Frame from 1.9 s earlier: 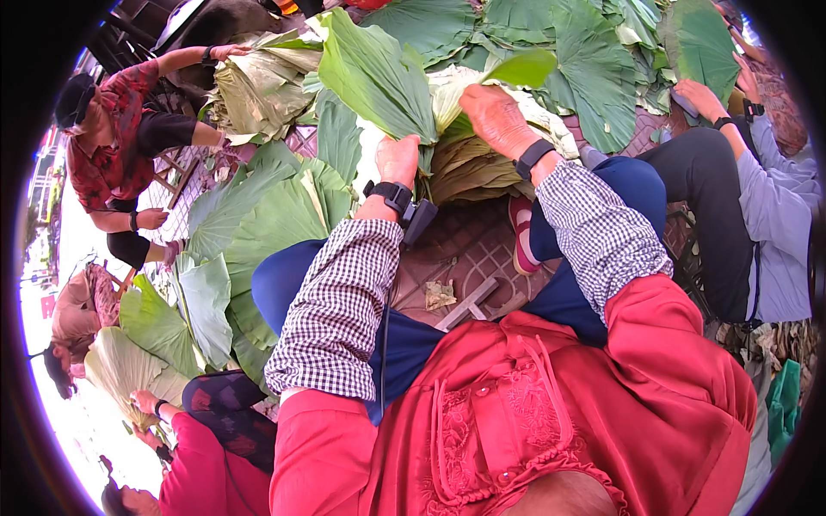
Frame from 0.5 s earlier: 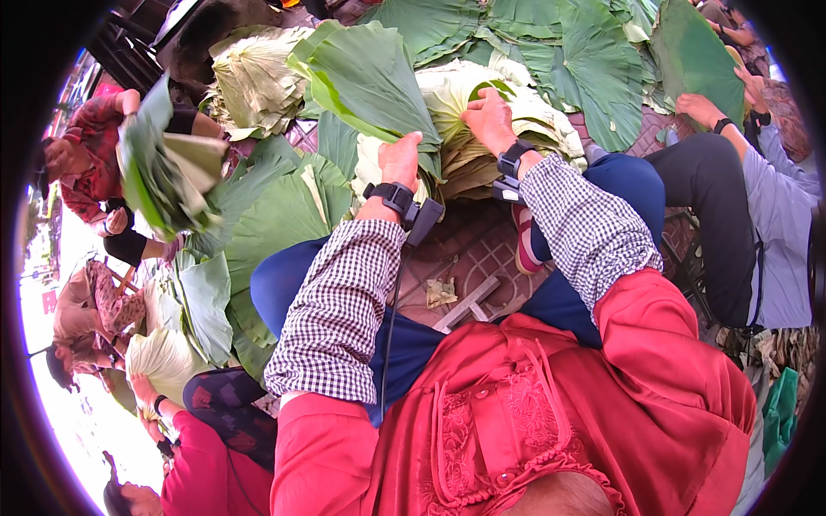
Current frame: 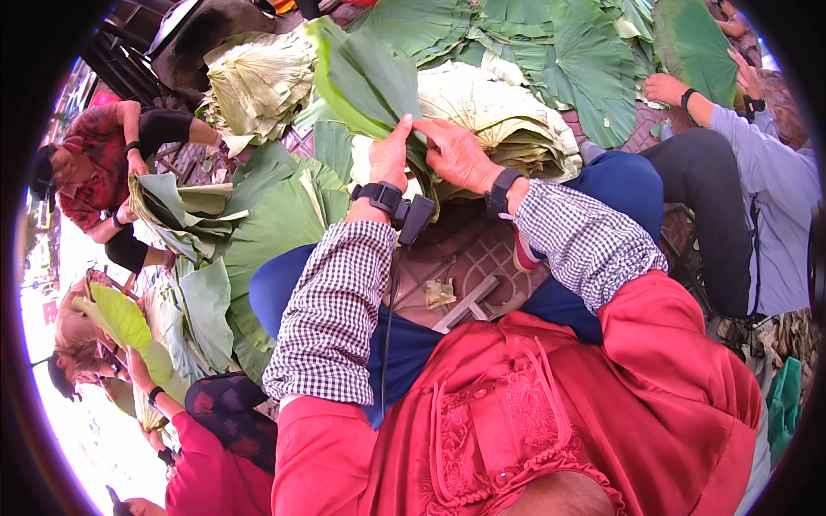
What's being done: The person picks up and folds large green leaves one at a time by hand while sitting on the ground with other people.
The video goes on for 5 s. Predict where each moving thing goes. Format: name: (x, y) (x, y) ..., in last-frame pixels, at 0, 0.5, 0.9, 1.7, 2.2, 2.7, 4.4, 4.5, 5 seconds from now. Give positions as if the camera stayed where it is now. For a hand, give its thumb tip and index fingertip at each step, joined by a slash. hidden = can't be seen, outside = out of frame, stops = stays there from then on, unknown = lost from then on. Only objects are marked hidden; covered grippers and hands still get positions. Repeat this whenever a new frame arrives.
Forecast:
bunch of folded lotus leaves: (370, 83) (366, 93) (366, 95) (343, 84) (376, 76) (316, 104) (251, 201) stops
folded lotus leaf: (475, 101) (467, 108) (464, 107) (363, 49) (382, 47) hidden hidden hidden hidden
left hand: (410, 118)/(404, 124) (402, 133)/(395, 137) (405, 132)/(397, 136) (403, 114)/(409, 125) (424, 98)/(430, 111) (322, 113)/(331, 115) (390, 82)/(389, 85) (415, 70)/(417, 72) (440, 84)/(437, 88)
right hand: (435, 150)/(416, 124) (488, 120)/(488, 111) (494, 115)/(488, 115) (432, 147)/(421, 138) (440, 132)/(440, 130) (450, 140)/(446, 131) (504, 125)/(506, 121) (511, 127)/(515, 121) (507, 113)/(509, 116)

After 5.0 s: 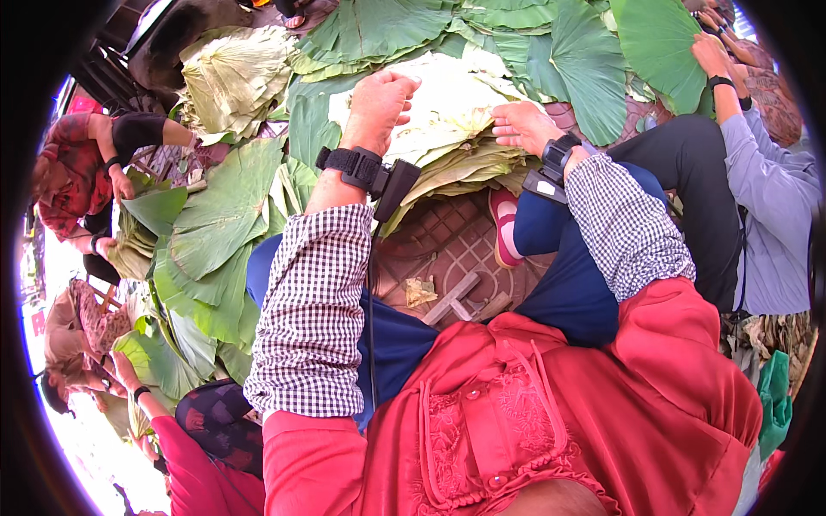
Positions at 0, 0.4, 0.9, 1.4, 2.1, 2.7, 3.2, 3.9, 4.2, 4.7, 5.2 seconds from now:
bunch of folded lotus leaves: hidden hidden (371, 57) (330, 72) (311, 65) (390, 27) (402, 92) (362, 76) (361, 78) (351, 83) (374, 75)
left hand: (420, 81)/(416, 86) (456, 125)/(440, 90) (335, 90)/(336, 87) (301, 93)/(289, 93) (284, 85)/(266, 96) (358, 90)/(357, 85) (410, 127)/(404, 122) (361, 108)/(352, 118) (362, 109)/(354, 118) (355, 107)/(347, 116) (365, 106)/(354, 114)
right hand: (490, 110)/(492, 112) (470, 95)/(468, 102) (467, 90)/(464, 84) (472, 93)/(471, 90) (426, 107)/(437, 103) (454, 150)/(443, 146) (416, 118)/(402, 107) (466, 98)/(469, 87) (456, 99)/(461, 92) (456, 142)/(458, 137) (451, 152)/(444, 126)

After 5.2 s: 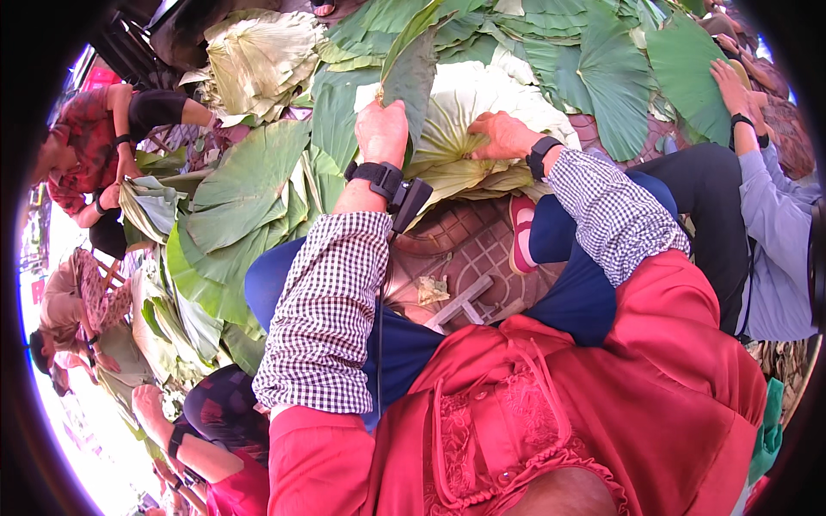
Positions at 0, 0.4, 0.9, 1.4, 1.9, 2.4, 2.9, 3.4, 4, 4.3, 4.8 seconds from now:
bunch of folded lotus leaves: (409, 71) (416, 79) (447, 94) (461, 120) (424, 80) (433, 82) (442, 84) (453, 87) (450, 95) (400, 74) (401, 80)
folded lotus leaf: (462, 119) (471, 134) (484, 134) (485, 156) (473, 136) (475, 131) (477, 132) (481, 129) (479, 125) (428, 65) hidden
left hand: (398, 101)/(385, 108) (408, 108)/(395, 113) (442, 128)/(429, 127) (464, 142)/(443, 135) (426, 131)/(418, 125) (430, 135)/(418, 131) (436, 140)/(421, 134) (439, 143)/(422, 136) (439, 145)/(424, 136) (447, 149)/(424, 144) (413, 130)/(407, 130)
right hand: (477, 154)/(472, 128) (509, 141)/(507, 119) (529, 125)/(526, 124) (479, 102)/(468, 96) (502, 151)/(494, 145) (519, 130)/(518, 126) (509, 121)/(508, 117) (519, 126)/(515, 121) (504, 110)/(499, 105) (437, 119)/(428, 110) (517, 132)/(525, 140)

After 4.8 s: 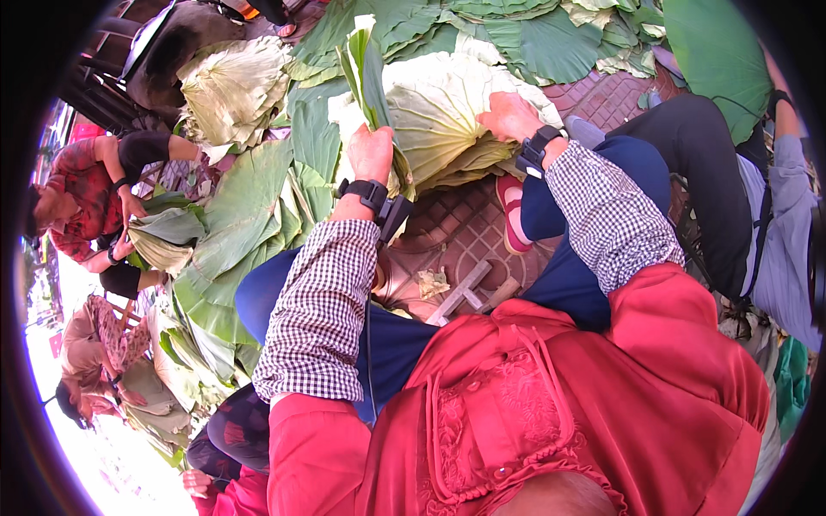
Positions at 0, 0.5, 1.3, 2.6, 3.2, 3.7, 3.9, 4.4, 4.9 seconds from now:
bunch of folded lotus leaves: (368, 84) (385, 78) (365, 69) (373, 63) (402, 65) (381, 67) (380, 66) (375, 56) (369, 65)
folded lotus leaf: hidden hidden (458, 94) (442, 90) (414, 41) hidden hidden hidden hidden
folded lotus leaf: hidden hidden hidden hidden (501, 90) (470, 96) (464, 91) (443, 31) (401, 25)
left hand: (387, 130)/(382, 130) (400, 128)/(397, 126) (411, 129)/(405, 127) (396, 126)/(391, 125) (424, 134)/(401, 128) (404, 123)/(386, 124) (400, 122)/(385, 124) (414, 129)/(395, 124) (401, 123)/(391, 128)
right hand: (488, 114)/(499, 121) (476, 108)/(481, 101) (484, 99)/(485, 93) (481, 103)/(475, 100) (425, 129)/(419, 121) (504, 121)/(499, 117) (499, 107)/(495, 106) (417, 129)/(412, 124) (463, 115)/(483, 104)

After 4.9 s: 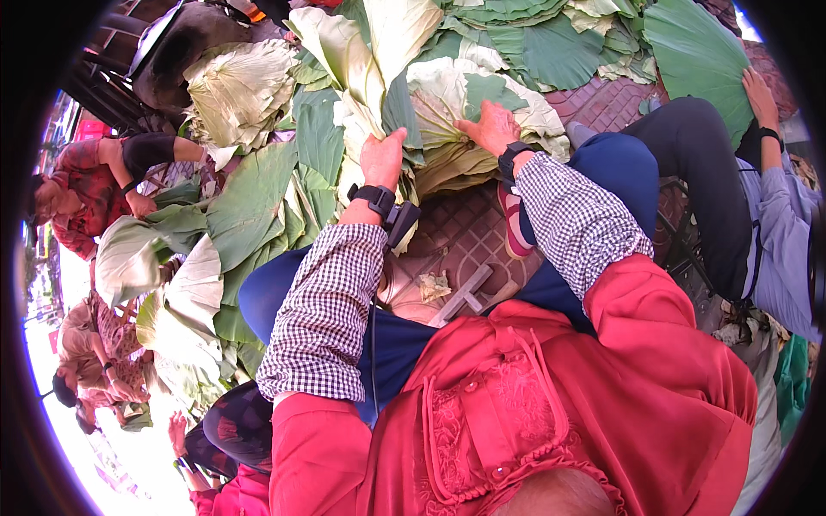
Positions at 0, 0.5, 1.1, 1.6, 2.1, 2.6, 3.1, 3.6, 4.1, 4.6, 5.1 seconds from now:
bunch of folded lotus leaves: (372, 71) (377, 64) (377, 66) (365, 69) (347, 93) (346, 88) (345, 83) (333, 92) (180, 192) (269, 224) (269, 224)
folded lotus leaf: (458, 97) (458, 100) (451, 61) hidden hidden hidden hidden hidden hidden hidden hidden
folded lotus leaf: hidden hidden hidden (471, 96) (445, 106) (418, 96) (379, 66) hidden hidden hidden hidden
left hand: (402, 128)/(392, 133) (405, 126)/(390, 132) (409, 131)/(392, 127) (408, 134)/(395, 124) (397, 132)/(384, 140) (392, 131)/(381, 136) (396, 120)/(393, 128) (366, 122)/(360, 135) (161, 202)/(169, 199) (237, 308)/(248, 317) (306, 86)/(319, 86)
right hand: (463, 121)/(483, 110) (487, 113)/(487, 110) (438, 116)/(436, 102) (409, 130)/(402, 128) (477, 102)/(487, 103) (429, 81)/(421, 75) (410, 156)/(401, 132) (415, 163)/(407, 146) (431, 133)/(424, 119) (505, 55)/(489, 52) (477, 101)/(479, 103)

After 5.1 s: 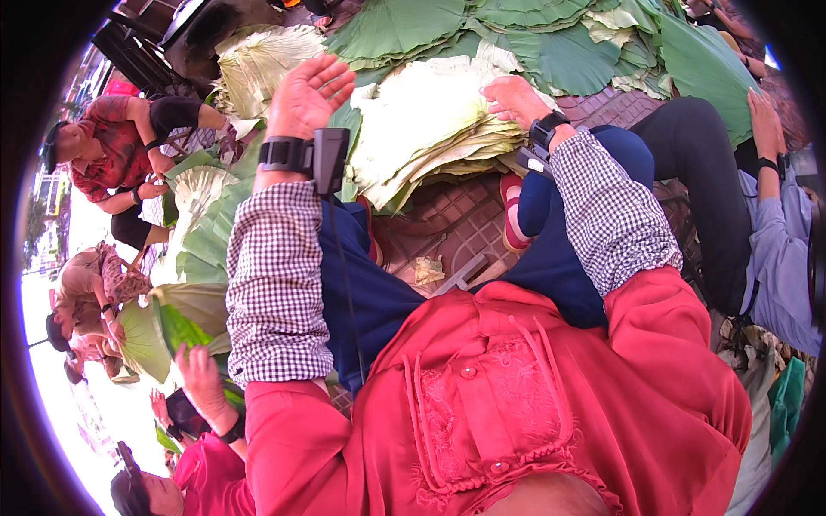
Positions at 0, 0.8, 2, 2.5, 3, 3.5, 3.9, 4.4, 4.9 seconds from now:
bunch of folded lotus leaves: (426, 110) (458, 95) (363, 82) (375, 79) (385, 66) (373, 86) (368, 88) (368, 76) (366, 90)
folded lotus leaf: hidden hidden (454, 100) (460, 92) (399, 93) hidden hidden hidden hidden
folded lotus leaf: hidden hidden hidden hidden (477, 96) (462, 104) (458, 105) (394, 91) hidden
left hand: (318, 57)/(330, 59) (391, 74)/(395, 80) (371, 103)/(373, 105) (379, 109)/(380, 108) (405, 95)/(400, 103) (389, 103)/(387, 110) (385, 103)/(385, 110) (402, 93)/(404, 106) (391, 109)/(392, 116)
right hand: (480, 87)/(484, 91) (484, 115)/(495, 120) (469, 117)/(482, 124) (481, 110)/(493, 108) (410, 139)/(408, 118) (474, 128)/(480, 133) (469, 127)/(478, 132) (429, 132)/(417, 111) (484, 104)/(487, 96)

